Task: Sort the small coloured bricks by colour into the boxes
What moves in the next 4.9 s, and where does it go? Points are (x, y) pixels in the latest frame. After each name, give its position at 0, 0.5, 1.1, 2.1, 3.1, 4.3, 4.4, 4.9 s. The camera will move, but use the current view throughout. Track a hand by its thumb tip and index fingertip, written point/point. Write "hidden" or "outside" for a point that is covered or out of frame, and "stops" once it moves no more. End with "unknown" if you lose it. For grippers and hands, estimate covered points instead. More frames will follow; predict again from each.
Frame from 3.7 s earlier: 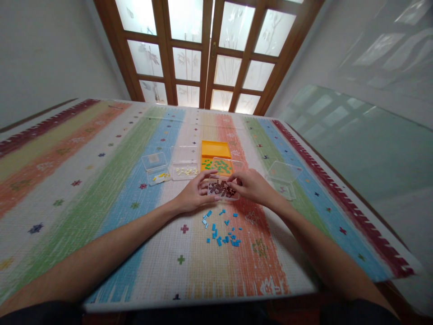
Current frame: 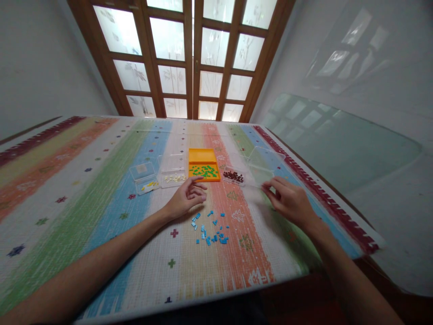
clear hinged plastic box for blue bricks: (257, 184) (209, 184) (206, 187) stops
small blue brick: (223, 214) (223, 214) (223, 214) (223, 214) (222, 216) (220, 214) (219, 213) (211, 187)
left hand: (205, 199)/(203, 181) (207, 200)/(197, 170) (206, 200)/(199, 173) stops
right hand: (265, 189)/(263, 191) (222, 194)/(220, 197) (222, 196)/(219, 196) (230, 214)/(228, 217) (224, 218)/(223, 217) (224, 214)/(221, 217) (223, 212)/(221, 214) (213, 188)/(211, 189)

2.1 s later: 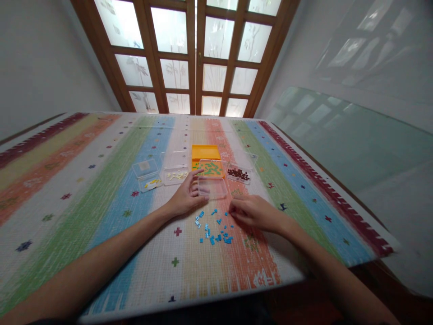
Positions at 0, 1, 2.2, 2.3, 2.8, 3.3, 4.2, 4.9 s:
small blue brick: (227, 214) (226, 215) (224, 212) (223, 211) (214, 184) stops
right hand: (234, 212)/(232, 216) (228, 217)/(227, 216) (228, 213)/(225, 215) (227, 210)/(225, 213) (217, 185)/(215, 187) (221, 190)/(220, 193) (219, 212)/(217, 214) (219, 216)/(217, 216)

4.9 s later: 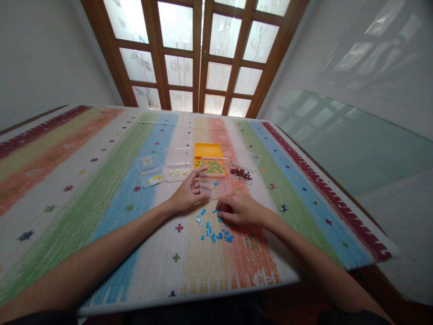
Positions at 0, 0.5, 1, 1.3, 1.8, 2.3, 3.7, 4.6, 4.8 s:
angled blue brick: (216, 211) (215, 209) (207, 184) stops
small blue brick: (221, 219) (221, 219) (221, 219) (221, 219) (221, 219) (219, 219) (216, 215) (219, 207) (221, 189)
right hand: (220, 214)/(218, 214) (219, 207)/(218, 208) (208, 185)/(207, 186) (212, 186)/(209, 187) (222, 216)/(219, 217) (221, 221)/(220, 222) (220, 216)/(216, 215) (221, 209)/(220, 204) (223, 193)/(222, 190)

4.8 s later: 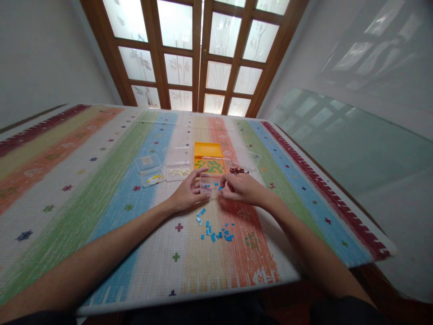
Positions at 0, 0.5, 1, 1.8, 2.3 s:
right hand: (223, 193)/(222, 189) (223, 189)/(222, 186) (231, 201)/(230, 199) (233, 228)/(229, 230) (232, 229)/(226, 227)

